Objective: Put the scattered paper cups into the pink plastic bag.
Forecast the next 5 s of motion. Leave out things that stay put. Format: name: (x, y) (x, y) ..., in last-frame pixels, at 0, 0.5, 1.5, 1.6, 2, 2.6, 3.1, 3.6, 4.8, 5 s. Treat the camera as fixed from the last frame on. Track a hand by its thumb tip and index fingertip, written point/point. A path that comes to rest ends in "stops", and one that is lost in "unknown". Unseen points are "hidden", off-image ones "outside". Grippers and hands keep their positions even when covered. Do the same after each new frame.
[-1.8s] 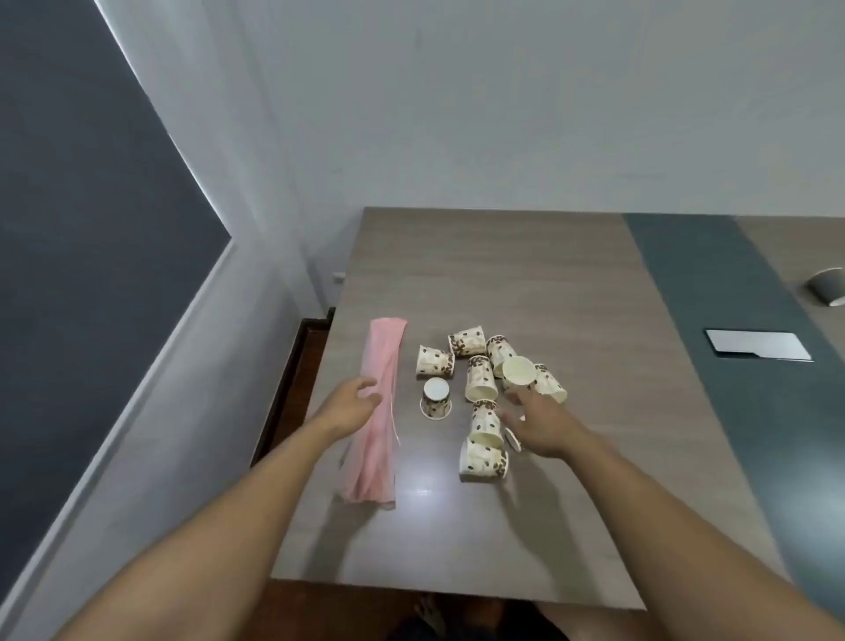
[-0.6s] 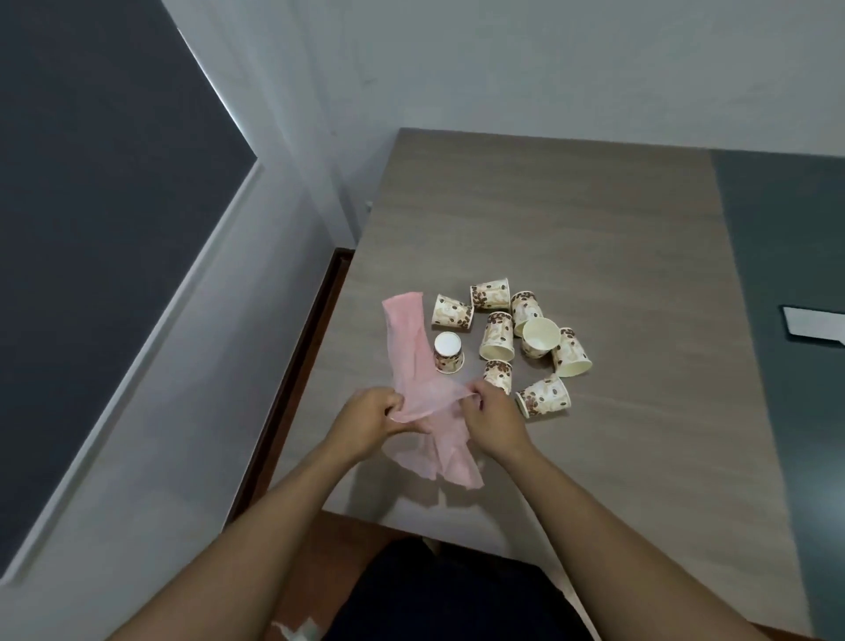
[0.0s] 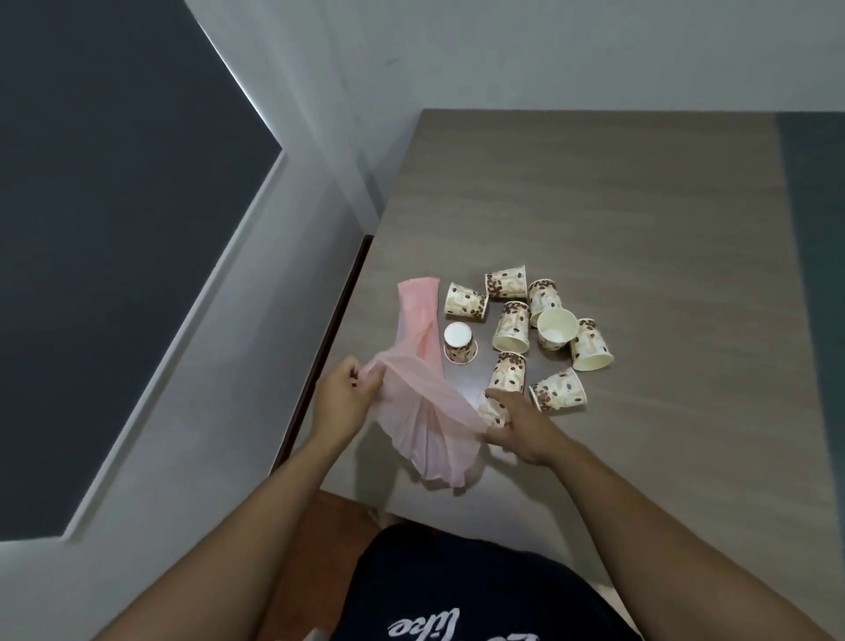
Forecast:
pink plastic bag: (425, 394) (429, 406) (406, 408) (383, 399) (384, 397) (423, 377) (423, 384) (424, 398) (406, 412) (403, 414)
patterned paper cup: (494, 414) (496, 431) hidden hidden hidden hidden hidden hidden hidden hidden
patterned paper cup: (560, 391) (560, 391) (560, 391) (560, 391) (560, 391) (576, 388) (561, 422) (494, 349) hidden hidden
left hand: (379, 371)/(358, 391) (390, 368)/(374, 392) (419, 335)/(385, 365) (410, 318)/(391, 358) (378, 321)/(374, 345) (389, 342)/(407, 336) (411, 334)/(418, 349) (404, 320)/(401, 360) (394, 333)/(400, 357) (392, 338)/(402, 355)
right hand: (475, 443)/(488, 394) (492, 449)/(504, 424) (397, 383)/(397, 361) unknown

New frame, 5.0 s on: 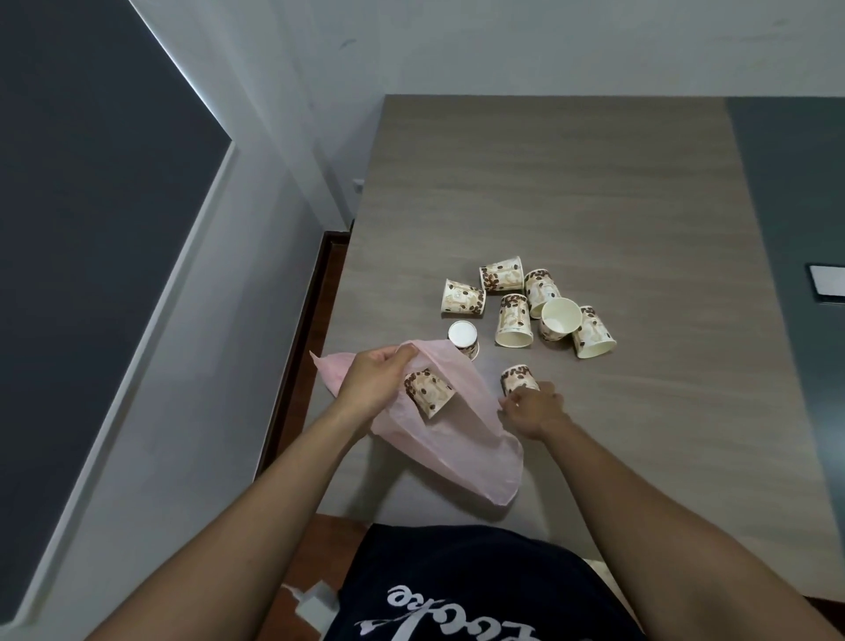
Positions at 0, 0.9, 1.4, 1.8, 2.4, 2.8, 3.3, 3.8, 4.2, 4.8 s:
pink plastic bag: (436, 430) (420, 412) (403, 407) (411, 401) (393, 402) (404, 413) (428, 413) (454, 395) (463, 397) (467, 402)
patterned paper cup: (520, 385) (445, 396) hidden hidden hidden hidden hidden hidden hidden hidden
patterned paper cup: (463, 340) (463, 340) (463, 340) (460, 339) (478, 363) (450, 349) hidden hidden hidden hidden
patterned paper cup: (560, 320) (560, 320) (560, 320) (560, 320) (560, 320) (560, 320) (560, 320) (562, 316) (567, 325) (488, 383)
left hand: (413, 348)/(424, 365) (413, 323)/(427, 347) (401, 317)/(414, 341) (370, 333)/(380, 360) (352, 340)/(366, 369) (373, 320)/(379, 366) (441, 316)/(443, 350) (455, 296)/(456, 321) (444, 298)/(438, 338) (463, 299)/(460, 334)
right hand: (498, 400)/(510, 405) (448, 393)/(447, 395) (391, 410)/(395, 388) (465, 310)/(463, 318) (474, 377)/(484, 349) (467, 326)/(456, 340) (424, 389)/(421, 378) (551, 338)/(544, 338) (554, 360)/(548, 353) (500, 340)/(501, 357)

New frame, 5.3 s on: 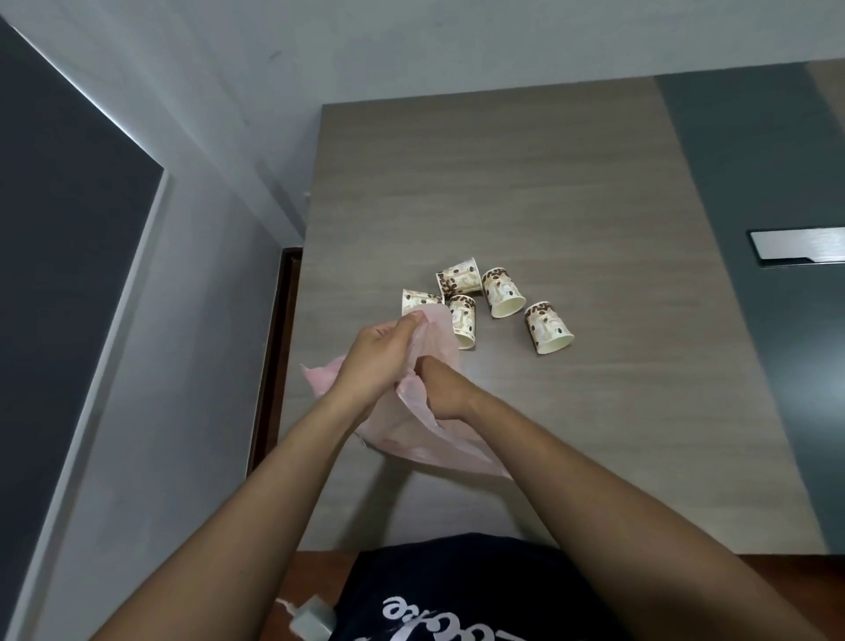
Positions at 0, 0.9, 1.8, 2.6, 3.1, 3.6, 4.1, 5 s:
pink plastic bag: (409, 410) (418, 411) (420, 419) (413, 414) (412, 404) (409, 401) (411, 399) (369, 401)
patterned paper cup: (548, 328) (530, 340) (459, 351) hidden hidden hidden hidden hidden
patterned paper cup: (462, 321) (462, 321) (462, 321) (462, 321) (462, 321) (470, 319) (428, 332) hidden
left hand: (418, 312)/(416, 348) (391, 317)/(387, 362) (383, 324)/(379, 357) (373, 321)/(386, 345) (366, 313)/(379, 344) (365, 309)/(383, 332) (351, 304)/(370, 331) (362, 297)/(382, 314)
right hand: (405, 394)/(405, 398) (525, 362)/(526, 351) (477, 340)/(470, 350) (424, 333)/(408, 343) (455, 343)/(449, 324) (491, 318)/(488, 319) (462, 338)/(461, 325) (376, 371)/(371, 385)

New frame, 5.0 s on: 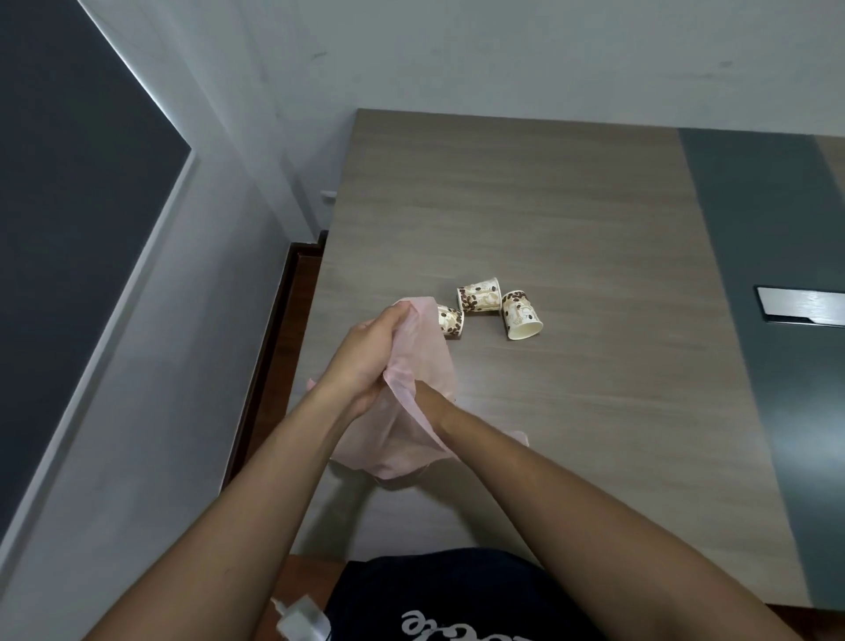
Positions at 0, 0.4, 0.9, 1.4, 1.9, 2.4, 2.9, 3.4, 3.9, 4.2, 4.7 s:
pink plastic bag: (399, 410) (416, 401) (430, 387) (428, 389) (380, 415) (346, 414) (388, 397) (398, 382) (399, 384) (398, 388) (393, 405)
patterned paper cup: (520, 315) (520, 315) (529, 302) (524, 316) (409, 379) hidden hidden hidden hidden hidden hidden
patterned paper cup: (446, 321) (446, 321) (446, 321) (446, 321) (446, 321) (446, 321) (440, 318) (440, 323) (435, 331) (438, 351) (442, 327)
left hand: (405, 305)/(420, 324) (398, 306)/(414, 324) (409, 296)/(424, 312) (404, 303)/(420, 319) (359, 316)/(376, 334) (342, 321)/(360, 335) (358, 300)/(378, 319) (361, 296)/(377, 319) (347, 308)/(363, 326) (345, 311)/(362, 330) (354, 310)/(372, 329)
right hand: (399, 380)/(396, 394) (459, 349)/(451, 356) (519, 315)/(522, 308) (531, 321)/(535, 331) (435, 377)/(435, 371) (356, 392)/(355, 393) (445, 327)/(442, 331) (440, 331)/(443, 310) (435, 341)/(441, 306) (438, 344)/(432, 318) (456, 306)/(455, 314)

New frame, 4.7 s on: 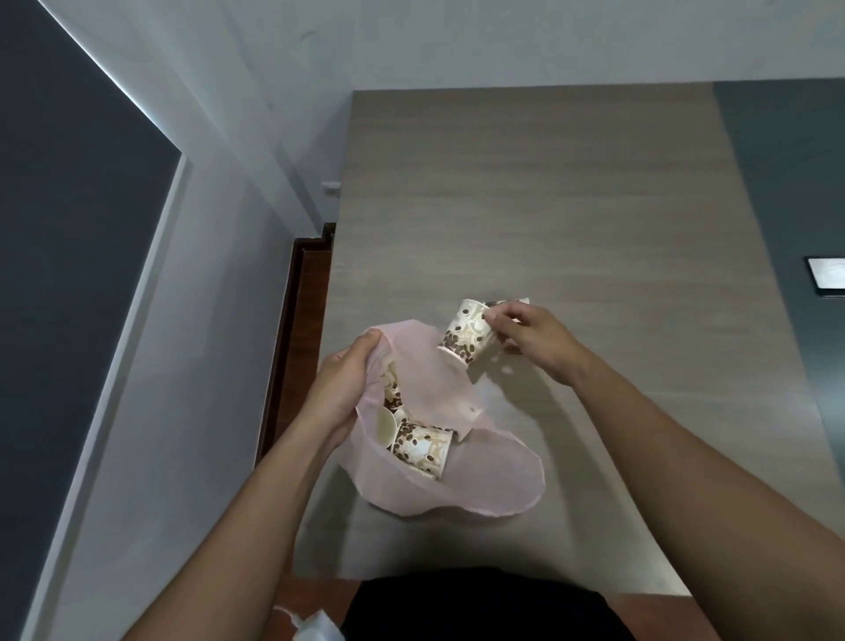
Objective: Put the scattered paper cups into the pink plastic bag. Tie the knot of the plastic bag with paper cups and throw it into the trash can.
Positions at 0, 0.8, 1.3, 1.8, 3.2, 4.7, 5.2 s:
pink plastic bag: (429, 436) (428, 451) (441, 445) (440, 439) (416, 411) (513, 409) (593, 409)
patterned paper cup: (467, 332) (430, 416) (426, 410) (427, 417) hidden hidden hidden
patterned paper cup: (515, 309) (515, 309) (505, 331) (501, 323) (420, 353) hidden hidden
left hand: (378, 334)/(399, 352) (414, 355)/(433, 373) (404, 344)/(427, 364) (401, 340)/(422, 353) (368, 328)/(391, 338) (467, 399)/(471, 382) (565, 448)/(525, 391)
right hand: (487, 316)/(487, 325) (422, 393)/(408, 389) (508, 337)/(501, 342) (505, 331)/(502, 331) (429, 344)/(426, 325) (666, 389)/(646, 371) (705, 351)/(700, 306)

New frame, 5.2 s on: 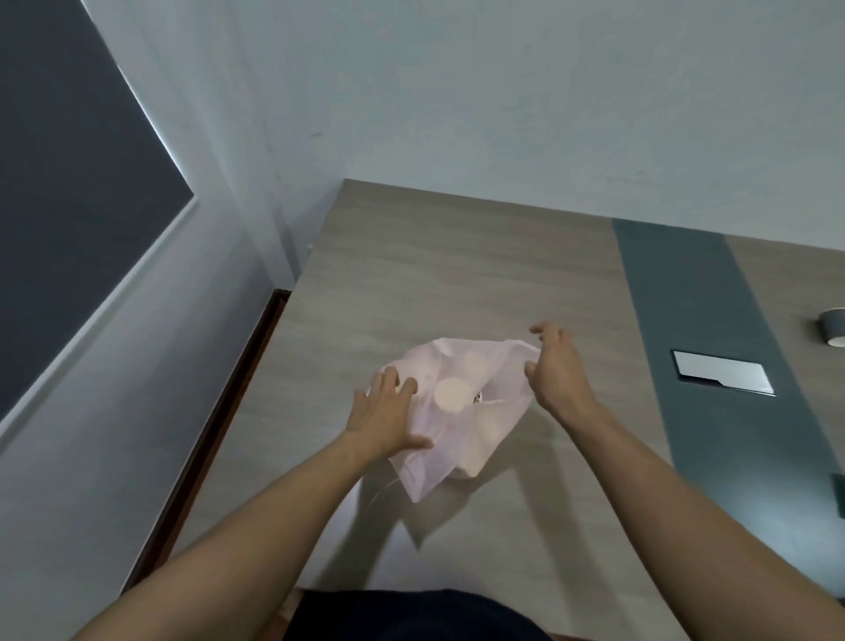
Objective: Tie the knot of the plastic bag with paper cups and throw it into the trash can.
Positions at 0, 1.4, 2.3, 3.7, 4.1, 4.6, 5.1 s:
pink plastic bag: (456, 410) (426, 392) (413, 405) (395, 379) (389, 375) (381, 394) (386, 391)
left hand: (430, 441)/(409, 394) (364, 402)/(328, 397) (303, 373)/(305, 378) (301, 327)/(312, 364) (307, 335)/(311, 370) (268, 334)/(271, 366) (263, 340)/(269, 362)
right hand: (536, 369)/(535, 336) (514, 337)/(512, 352) (512, 339)/(506, 343) (516, 344)/(527, 347) (389, 390)/(387, 341) (489, 400)/(487, 393) (469, 377)/(493, 376)

